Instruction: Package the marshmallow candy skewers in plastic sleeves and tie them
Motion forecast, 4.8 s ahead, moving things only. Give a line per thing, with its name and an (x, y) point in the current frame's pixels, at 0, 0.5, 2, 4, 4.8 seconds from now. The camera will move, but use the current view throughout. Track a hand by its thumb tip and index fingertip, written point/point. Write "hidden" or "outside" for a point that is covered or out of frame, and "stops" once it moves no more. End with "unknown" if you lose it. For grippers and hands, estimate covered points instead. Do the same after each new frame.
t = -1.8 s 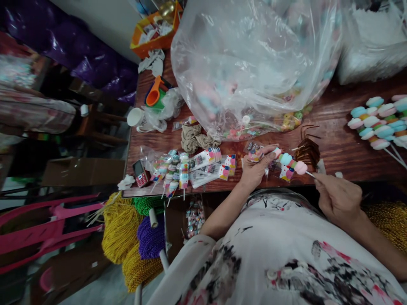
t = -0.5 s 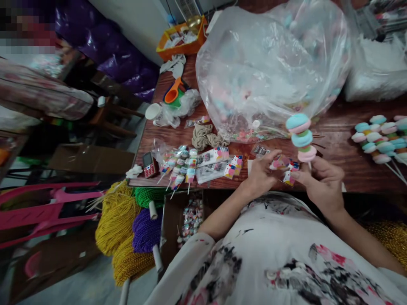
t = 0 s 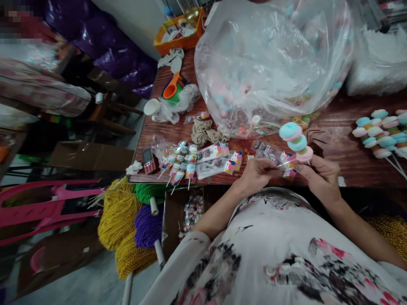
pastel marshmallow skewer with pink base: (297, 142) (341, 152) (317, 174) (286, 172) (288, 174)
clear printed plastic sleeve: (282, 163) (268, 165) (279, 170) (266, 172) (265, 171)
left hand: (284, 173)/(279, 175) (274, 169)/(265, 167) (272, 176)/(269, 180) (259, 177)/(260, 178) (262, 177)/(268, 169)
right hand: (294, 166)/(290, 163) (347, 177)/(349, 165) (355, 179)/(341, 175) (334, 176)/(315, 171) (337, 171)/(318, 175)

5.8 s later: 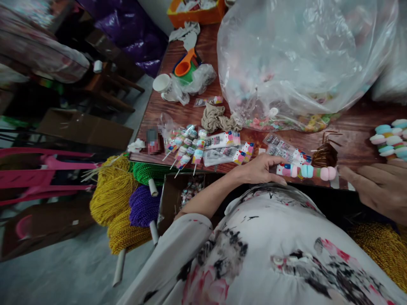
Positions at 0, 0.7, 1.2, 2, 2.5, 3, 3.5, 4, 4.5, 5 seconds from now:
pastel marshmallow skewer with pink base: (307, 171) (297, 172) (295, 171) (293, 162) (292, 158) (294, 159) (308, 143) (282, 146) (280, 144) (277, 145)
clear printed plastic sleeve: (280, 170) (282, 170) (287, 170) (290, 161) (294, 160) (296, 162) (298, 150) (280, 145) (278, 139) (274, 142)
left hand: (288, 187)/(291, 171) (295, 186)/(285, 174) (286, 175)/(289, 167) (278, 162)/(286, 158) (283, 163)/(294, 155) (284, 163)/(304, 157) (309, 182)/(301, 159) (283, 116)/(281, 139) (282, 124)/(285, 142) (276, 117)/(277, 140)
right hand: (355, 177)/(340, 176) (335, 179)/(328, 176) (317, 178)/(323, 188) (322, 177)/(313, 171) (309, 172)/(302, 172) (323, 175)/(315, 175) (323, 166)/(315, 166) (302, 169)/(296, 164) (290, 165)/(284, 168) (287, 163)/(288, 174)

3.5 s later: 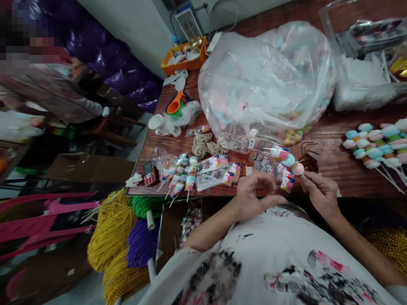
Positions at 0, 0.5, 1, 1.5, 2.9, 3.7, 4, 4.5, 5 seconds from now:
pastel marshmallow skewer with pink base: (286, 158) (262, 165) (258, 164) (256, 164) (269, 183) (270, 197) (258, 203) hidden hidden
clear printed plastic sleeve: (279, 165) (260, 164) (256, 160) (253, 162) (269, 183) (270, 200) (258, 205) hidden hidden
left hand: (284, 198)/(278, 175) (252, 141)/(259, 159) (253, 148)/(263, 161) (247, 142)/(255, 160) (278, 182)/(273, 187) (275, 181)/(276, 187) (274, 193)/(273, 195) (273, 196)/(269, 200) (278, 206)/(276, 207)
right hand: (302, 178)/(296, 178) (286, 183)/(280, 179) (271, 181)/(268, 185) (269, 180)/(273, 190) (289, 169)/(282, 167) (272, 174)/(272, 177) (285, 186)/(270, 186) (282, 185)/(274, 187) (283, 196)/(280, 200)

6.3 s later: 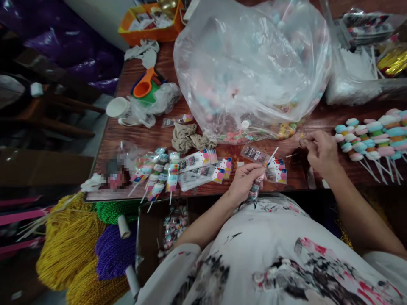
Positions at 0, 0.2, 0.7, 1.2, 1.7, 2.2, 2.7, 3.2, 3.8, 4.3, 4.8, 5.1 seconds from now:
pastel marshmallow skewer with pink base: (256, 184) (262, 181) (261, 182) (271, 183) (260, 207) (261, 212) (267, 176) (272, 141) (246, 217) hidden hidden hidden
clear printed plastic sleeve: (256, 186) (262, 183) (261, 182) (271, 183) (258, 208) (259, 212) (266, 175) (272, 137) (246, 219) hidden hidden hidden
gold twist tie: (303, 138) (281, 161) (270, 170) (275, 175) (279, 198) (276, 215) (276, 187) (275, 162) hidden hidden hidden hidden
left hand: (268, 168)/(266, 173) (272, 167)/(271, 171) (268, 173)/(266, 180) (282, 184)/(276, 188) (279, 216)/(278, 211) (274, 223)/(276, 214) (279, 188)/(275, 187) (264, 169)/(258, 130) (246, 218)/(248, 207) unknown
right hand: (305, 144)/(303, 143) (288, 165)/(284, 164) (272, 172)/(266, 162) (276, 185)/(279, 186) (294, 197)/(283, 199) (285, 214)/(275, 216) (278, 174)/(277, 181) (280, 168)/(273, 169) (252, 196)/(251, 191) (242, 208)/(231, 209) (310, 183)/(307, 179) (304, 177)/(300, 174)

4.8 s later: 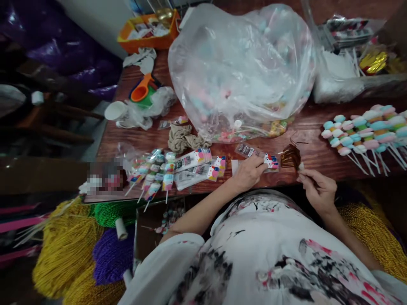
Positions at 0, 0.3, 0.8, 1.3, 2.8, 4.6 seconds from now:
pastel marshmallow skewer with blue ends: hidden hidden hidden hidden (338, 118) (304, 145)
clear printed plastic sleeve: (262, 164) (262, 164) (250, 161) (251, 162) (246, 165) (246, 168)
left hand: (263, 169)/(266, 169) (256, 173)/(264, 164) (251, 167)/(256, 166) (251, 167)/(257, 165) (251, 164)/(254, 164) (248, 165)/(248, 167)
right hand: (300, 177)/(297, 174) (294, 172)/(290, 169) (335, 164)/(330, 160) (362, 152)/(362, 150) (351, 105)/(347, 109) (345, 134)/(340, 143)

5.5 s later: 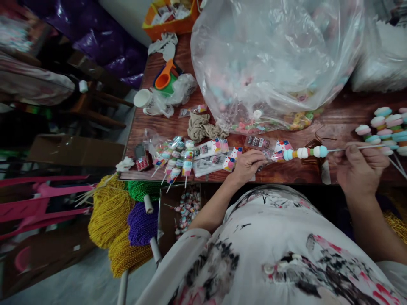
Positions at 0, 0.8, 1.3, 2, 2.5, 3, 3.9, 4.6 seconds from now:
pastel marshmallow skewer with blue ends: (305, 153) (292, 162) (287, 158) (285, 165) (285, 167) (286, 169) (285, 169) (278, 171)
clear printed plastic sleeve: (266, 157) (269, 158) (270, 159) (271, 168) (275, 170) (276, 170) (276, 168) (274, 171)
left hand: (267, 162)/(268, 162) (269, 166)/(269, 165) (282, 171)/(278, 155) (286, 181)/(284, 167) (287, 182)/(288, 167) (278, 175)/(289, 163) (267, 169)/(287, 154) (269, 168)/(277, 167)
right hand: (345, 148)/(345, 154) (326, 154)/(323, 156) (326, 158)/(321, 157) (321, 159)/(317, 158) (319, 159)/(314, 158) (325, 169)/(322, 168) (311, 179)/(311, 186) (300, 180)/(298, 183)

